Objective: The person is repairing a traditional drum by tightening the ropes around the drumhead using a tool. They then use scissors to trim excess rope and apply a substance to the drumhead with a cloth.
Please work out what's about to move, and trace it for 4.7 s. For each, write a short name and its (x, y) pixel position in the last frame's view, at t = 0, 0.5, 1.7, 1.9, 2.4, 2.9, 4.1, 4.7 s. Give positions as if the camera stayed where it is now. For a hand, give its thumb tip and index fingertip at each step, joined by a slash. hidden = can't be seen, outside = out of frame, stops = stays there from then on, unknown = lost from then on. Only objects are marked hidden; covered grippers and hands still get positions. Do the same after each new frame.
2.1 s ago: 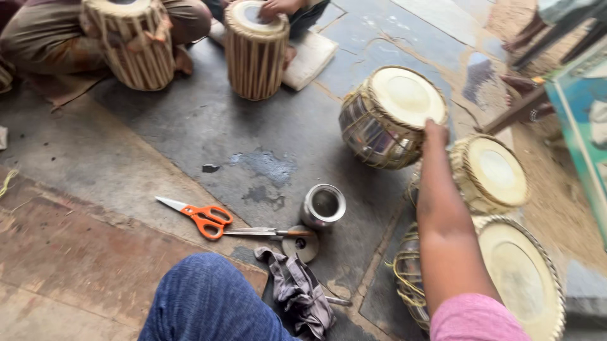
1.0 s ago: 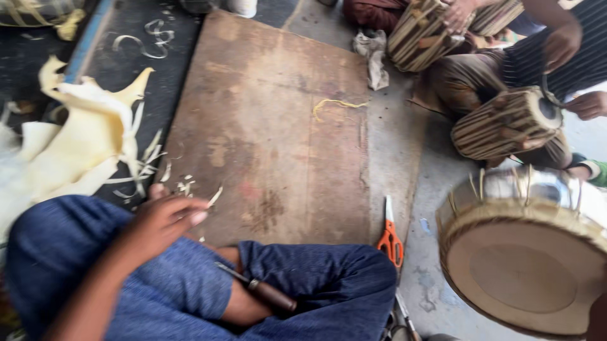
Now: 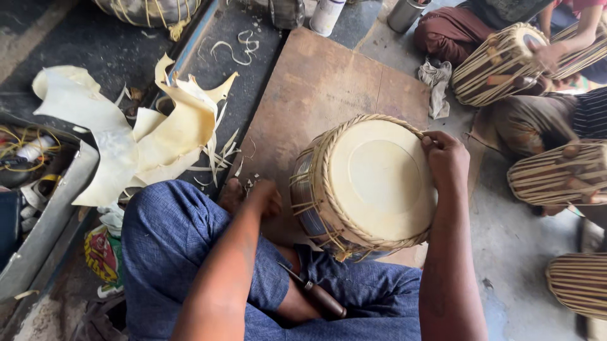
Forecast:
metal-bodied drum with cream head and twisted rope rim: (365, 188) (358, 188) (355, 168) (357, 183) hidden hidden (364, 182) (364, 182)
small steel pot: outside outside outside outside outside outside outside (499, 322)
left hand: (275, 189)/(273, 193) (251, 159)/(248, 159) (366, 201)/(356, 164) (371, 214)/(368, 182) unknown
right hand: (426, 139)/(428, 133) (421, 139)/(422, 133) (458, 290)/(458, 287) outside/(434, 335) outside outside outside (480, 321)/(478, 317)

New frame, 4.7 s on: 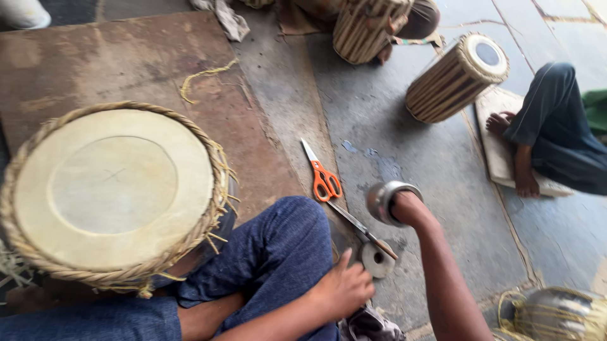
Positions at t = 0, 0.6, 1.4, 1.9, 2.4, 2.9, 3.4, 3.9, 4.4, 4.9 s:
metal-bodied drum with cream head and twisted rope rim: (119, 194) (119, 194) (119, 194) (119, 194) (119, 194) (148, 201) (138, 198) (147, 190) (140, 193) (137, 195)
small steel pot: (392, 203) (311, 158) (359, 152) (346, 186) (336, 178) stops
orange-handled scissors: (321, 174) (321, 174) (358, 230) (359, 240) stops
left hand: (359, 294)/(360, 290) (260, 306)/(264, 298) (334, 227)/(334, 218) (294, 318)/(308, 310) (10, 196)/(15, 187) (82, 165)/(71, 141) (70, 177)/(53, 154) (83, 167)/(53, 146) (70, 174)/(47, 150) (71, 179)/(44, 152)
right hand: (391, 204)/(390, 202) (320, 162)/(316, 159) (366, 165)/(359, 164) (347, 188)/(347, 188) (357, 176)/(353, 170) (284, 186)/(275, 173) (175, 245)/(168, 249) (143, 256)/(131, 251) (174, 237)/(168, 230) (184, 277)/(162, 274)

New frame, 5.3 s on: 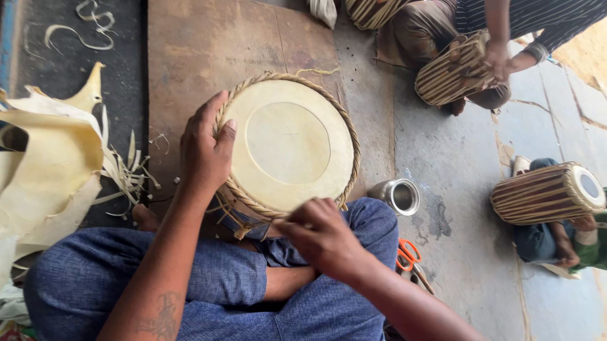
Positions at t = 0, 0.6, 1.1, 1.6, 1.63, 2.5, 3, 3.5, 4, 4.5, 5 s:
metal-bodied drum with cream head and twisted rope rim: (286, 152) (286, 151) (284, 150) (280, 152) (278, 150) (271, 151) (279, 152) (287, 154) (297, 157) (301, 162) (294, 166)
long knife with a brown handle: (419, 275) (419, 275) (419, 275) (419, 275) (419, 275) (419, 275) (419, 275) (419, 275) (406, 266) (414, 286) (447, 265)
left hand: (232, 124)/(222, 94) (232, 122)/(221, 92) (230, 121)/(221, 91) (229, 120)/(222, 90) (230, 120)/(221, 90) (219, 123)/(211, 94) unknown
right hand: (289, 238)/(277, 227) (308, 221)/(303, 212) (265, 231)/(265, 222) (351, 199)/(351, 194) (348, 200)/(350, 194) (327, 220)/(333, 213) (331, 193)/(335, 183) (388, 212)/(391, 203) (405, 280)/(416, 272) (414, 298)/(421, 296) (439, 292)/(439, 284)

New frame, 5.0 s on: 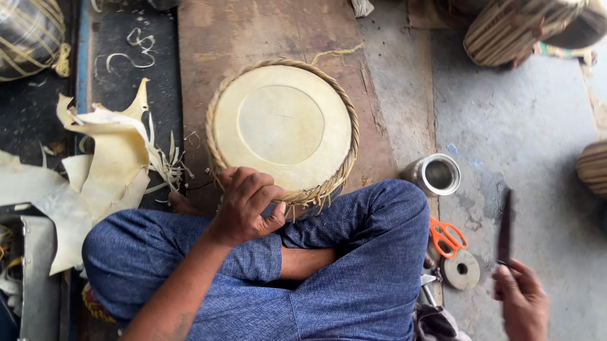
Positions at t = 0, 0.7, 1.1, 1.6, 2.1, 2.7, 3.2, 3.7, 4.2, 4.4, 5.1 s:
metal-bodied drum with cream head and twisted rope rim: (282, 134) (282, 124) (277, 122) (278, 120) (273, 125) (278, 126) (274, 124) (252, 127) stops
long knife with a brown handle: (506, 237) (261, 190) (277, 192) (268, 184) (272, 196) (247, 194) (247, 194) (269, 200) (293, 205) (291, 209) (280, 203)
left hand: (285, 205)/(280, 192) (220, 109)/(207, 78) (216, 111)/(206, 80) (216, 111)/(208, 80) (212, 111)/(206, 82) (213, 110)/(209, 81) (213, 108)/(207, 78) (195, 119)/(189, 106) (270, 190)/(261, 199) (267, 193)/(262, 203) (217, 184)/(211, 200)
right hand: (499, 269)/(501, 261) (324, 213)/(324, 202) (323, 210)/(324, 201) (326, 206)/(326, 197) (331, 209)/(331, 200) (322, 211)/(322, 201) (329, 210)/(327, 198) (341, 218)/(341, 207) (342, 231)/(338, 233) (340, 234)/(335, 235) (337, 228)/(334, 220)

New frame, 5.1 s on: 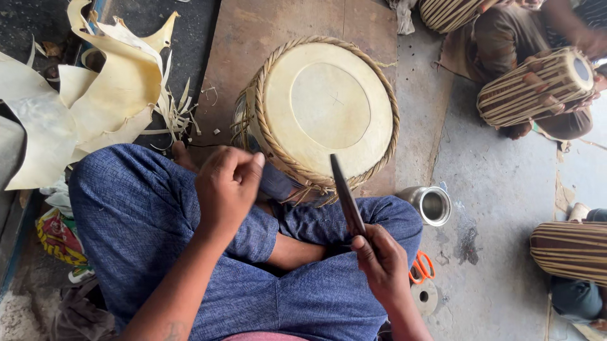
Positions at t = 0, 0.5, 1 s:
long knife with a brown handle: (348, 203) (326, 200) (326, 201)
left hand: (263, 157)/(249, 170) (306, 185)/(299, 188) (300, 183)/(292, 189)
right hand: (355, 240)/(350, 231) (341, 231)/(345, 218) (349, 230)/(349, 214)

